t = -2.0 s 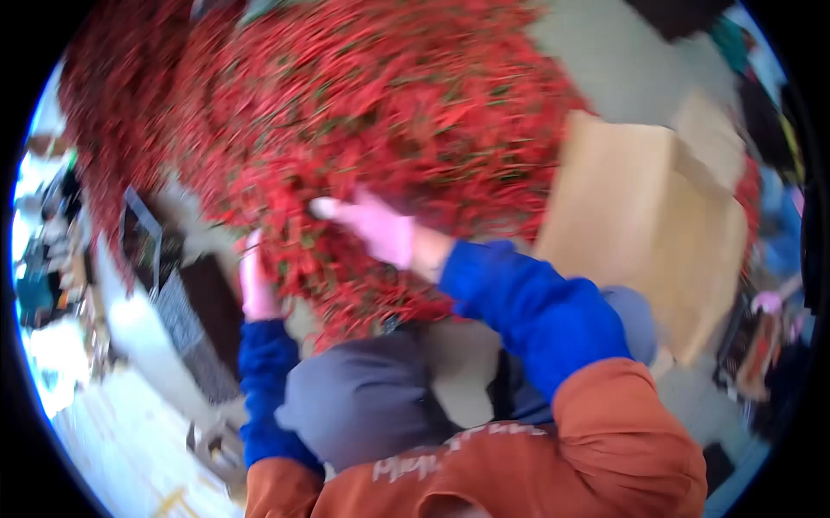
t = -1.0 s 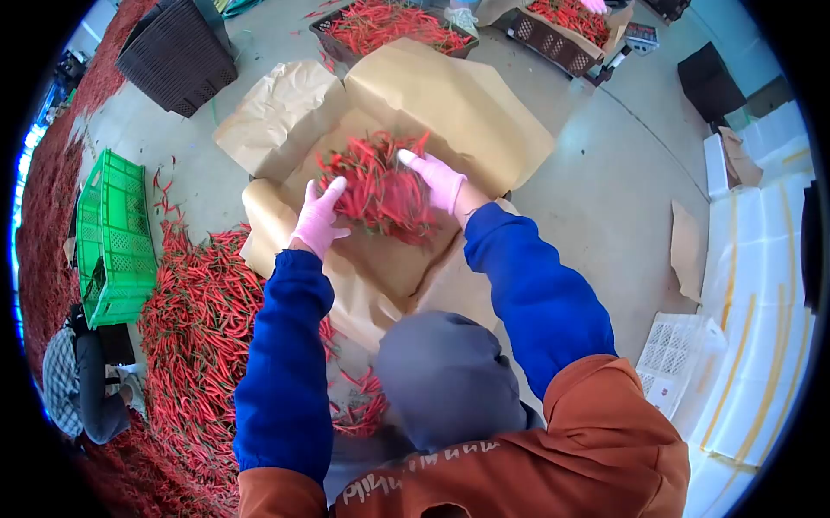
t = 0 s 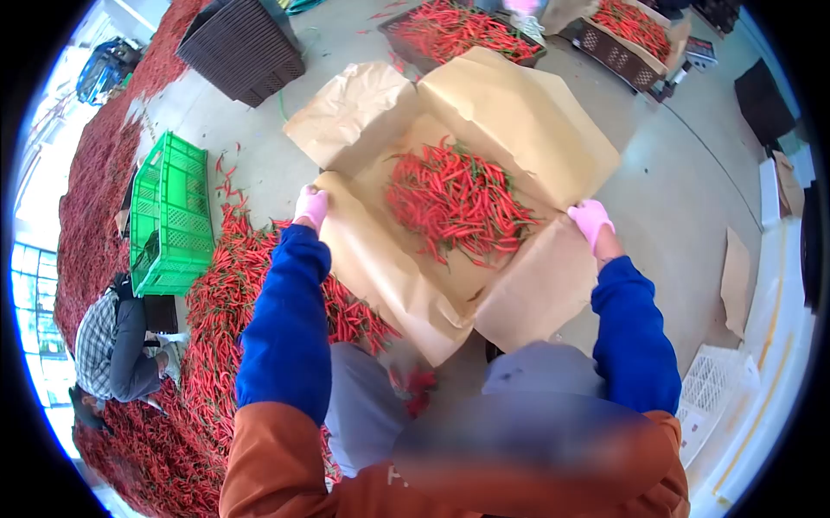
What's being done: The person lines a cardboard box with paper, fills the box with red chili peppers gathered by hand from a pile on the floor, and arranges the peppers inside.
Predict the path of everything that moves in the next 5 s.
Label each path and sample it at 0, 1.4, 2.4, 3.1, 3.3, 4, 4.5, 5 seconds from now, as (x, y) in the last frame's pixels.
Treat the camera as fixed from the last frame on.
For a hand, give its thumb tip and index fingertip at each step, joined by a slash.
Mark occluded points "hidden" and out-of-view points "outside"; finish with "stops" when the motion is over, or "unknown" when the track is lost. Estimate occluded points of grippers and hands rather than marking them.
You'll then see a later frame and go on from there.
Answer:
paper-lined box: (447, 207) (447, 204) (442, 174) stops
bunch of red chili peppers: hidden hidden hidden (297, 378) (308, 377) (313, 396) (270, 414) (263, 308)
left hand: (324, 193)/(317, 188) (316, 167)/(322, 163) (303, 452)/(313, 454) (285, 420)/(283, 415) (295, 409)/(288, 408) (288, 410)/(290, 399) (268, 429)/(267, 417) (242, 312)/(231, 281)
right hand: (569, 210)/(574, 210) (572, 206)/(574, 204) (276, 275)/(294, 245) (268, 316)/(284, 294) (287, 326)/(299, 299) (310, 370)/(311, 368) (252, 400)/(259, 400) (269, 282)/(260, 285)

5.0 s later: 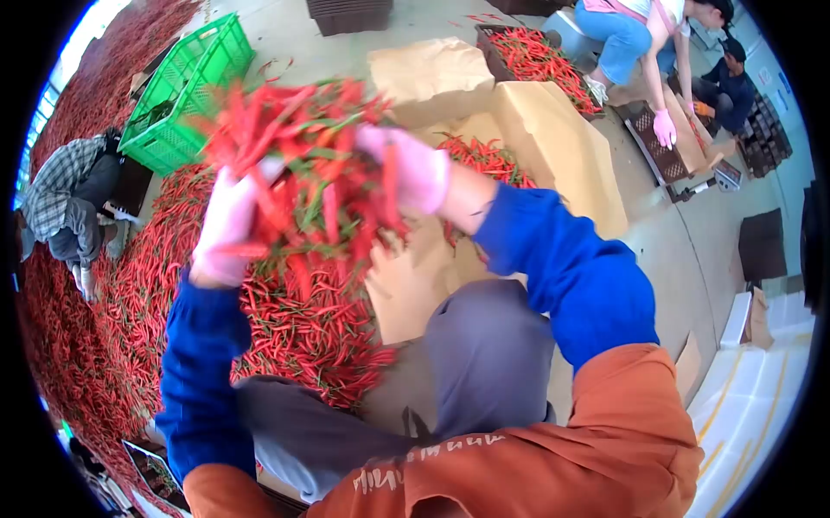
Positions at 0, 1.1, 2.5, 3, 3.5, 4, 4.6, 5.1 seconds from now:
bunch of red chili peppers: hidden hidden (220, 316) (202, 247) (503, 142) hidden hidden hidden
left hand: (278, 161)/(279, 130) (207, 213)/(194, 194) (205, 323)/(206, 310) (170, 264)/(168, 236) (490, 120)/(471, 96) (401, 92)/(408, 64) (259, 446)/(255, 465) (249, 359)/(254, 358)
right hand: (345, 136)/(323, 140) (462, 229)/(453, 197) (221, 296)/(221, 294) (202, 224)/(207, 206) (522, 156)/(518, 137) (483, 195)/(478, 168) (334, 224)/(326, 194) (286, 321)/(309, 301)

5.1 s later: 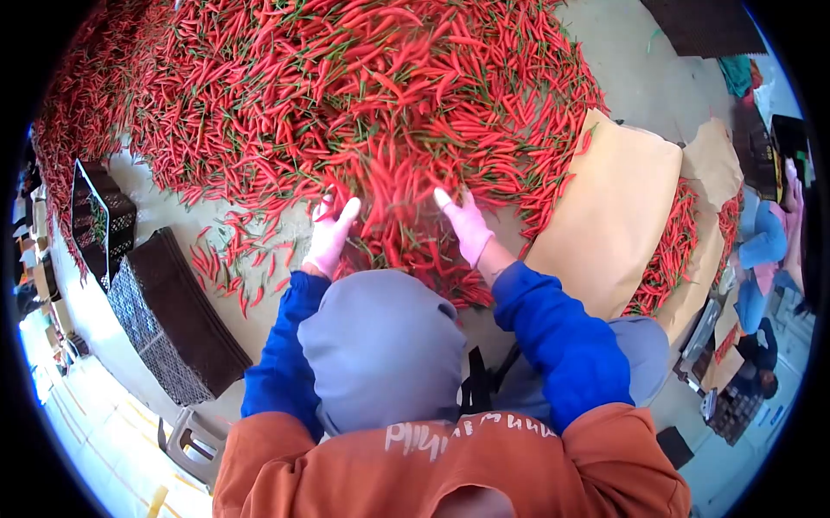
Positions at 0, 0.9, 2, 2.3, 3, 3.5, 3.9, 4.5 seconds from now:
bunch of red chili peppers: (392, 201) (726, 219) hidden hidden hidden hidden hidden hidden
bunch of red chili peppers: hidden hidden hidden hidden (401, 99) (362, 140) (352, 143) (748, 230)
left hand: (352, 202)/(348, 196) (730, 183)/(709, 193) (676, 108)/(677, 81) (454, 40)/(447, 7) (317, 100)/(274, 98) (344, 137)/(307, 106) (328, 167)/(306, 138) (738, 231)/(729, 153)
right hand: (435, 193)/(462, 187) (749, 242)/(737, 205) (660, 279)/(679, 252) (646, 330)/(657, 299) (500, 65)/(512, 79) (401, 131)/(382, 135) (378, 147)/(362, 139) (763, 276)/(753, 231)

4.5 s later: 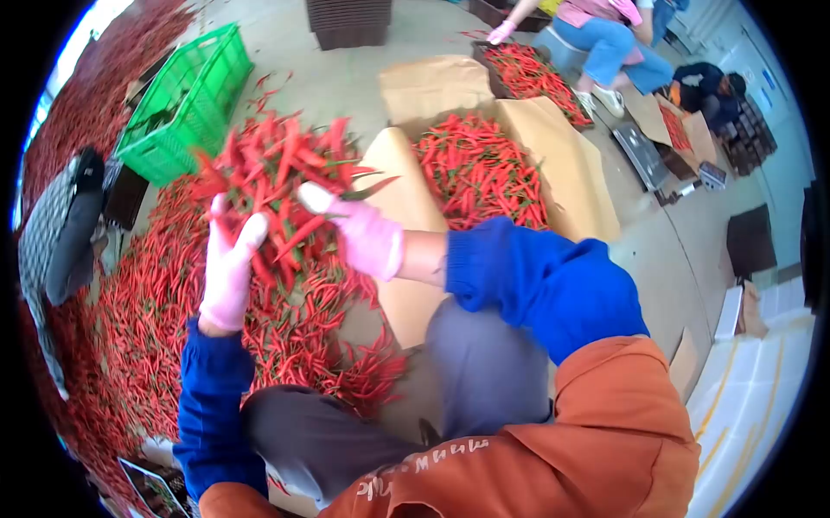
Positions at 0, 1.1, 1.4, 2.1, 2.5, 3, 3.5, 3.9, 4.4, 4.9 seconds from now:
bunch of red chili peppers: hidden hidden hidden hidden hidden (209, 303) (213, 326) (191, 305) (393, 149) (478, 192)
left hand: (258, 220)/(241, 190) (468, 175)/(460, 150) (460, 177)/(447, 154) (418, 112)/(412, 99) (175, 335)/(160, 345) (189, 325)/(177, 329) (199, 346)/(203, 335) (186, 325)/(180, 312) (370, 154)/(359, 125) (440, 143)/(436, 121)
right hand: (310, 183)/(282, 185) (469, 141)/(469, 120) (496, 178)/(494, 145) (525, 173)/(526, 148) (271, 208)/(284, 198) (215, 262)/(243, 249) (230, 329)/(227, 327) (194, 298)/(189, 301) (409, 155)/(389, 148) (523, 211)/(527, 203)

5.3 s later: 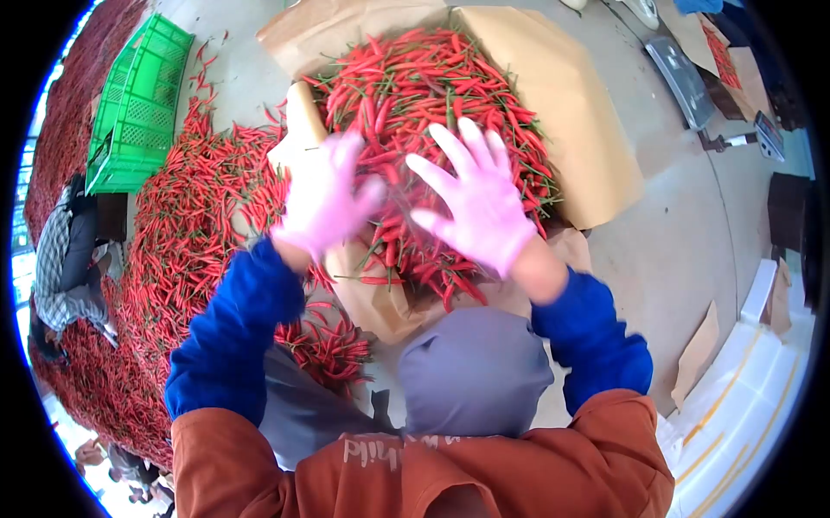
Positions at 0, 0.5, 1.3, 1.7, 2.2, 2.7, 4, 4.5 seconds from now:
paper-lined box: (428, 155) (428, 155) (428, 155) (428, 155) (428, 155) (432, 157) (439, 133) (563, 167)
left hand: (372, 183)/(356, 135) (295, 205)/(313, 168) (389, 281)/(386, 275) (356, 125)/(355, 86) (354, 96)/(366, 71) (290, 101)/(282, 92) (258, 61)/(265, 69) outside
right hand: (422, 211)/(418, 160) (431, 174)/(420, 134) (435, 307)/(428, 288) (431, 101)/(430, 69) (451, 56)/(452, 41) (609, 245)/(612, 243) (597, 225)/(595, 237) (780, 234)/(770, 220)

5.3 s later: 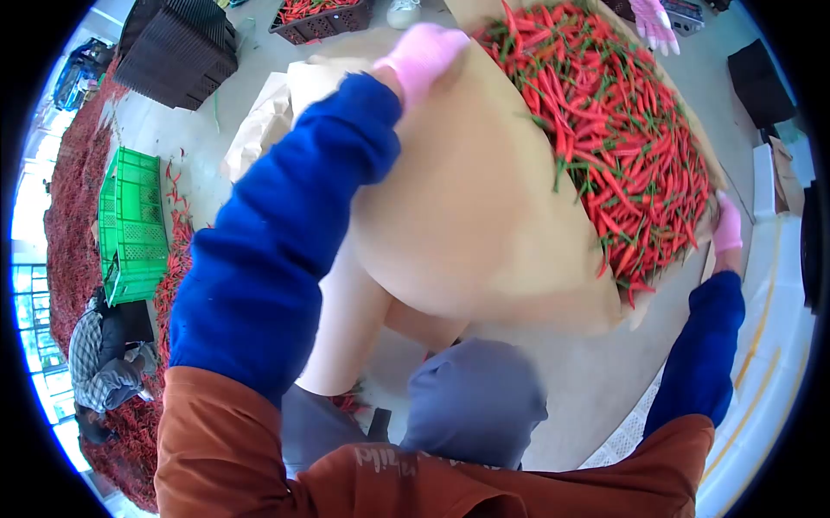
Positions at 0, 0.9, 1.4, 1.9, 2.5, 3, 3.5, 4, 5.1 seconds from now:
paper-lined box: (584, 162) (573, 210) (508, 85) stops
brown paper sheet: (357, 278) (357, 278) (343, 247) (241, 302) (261, 269) (244, 290) (244, 235) (299, 270) (309, 230)
left hand: (468, 45)/(467, 55) (397, 93)/(391, 44) (301, 309)/(308, 287) (212, 376)/(214, 361) (208, 382)/(208, 369) (169, 375)/(187, 358) (147, 332)/(148, 309) (230, 377)/(234, 352) (209, 326)/(192, 293)
right hand: (718, 191)/(708, 187) (689, 243)/(696, 240) (463, 212)/(462, 190) (326, 279)/(340, 263) (313, 237)/(313, 221) (390, 216)/(383, 187) (354, 264)/(361, 251) (389, 265)/(383, 264) (345, 186)/(347, 166)

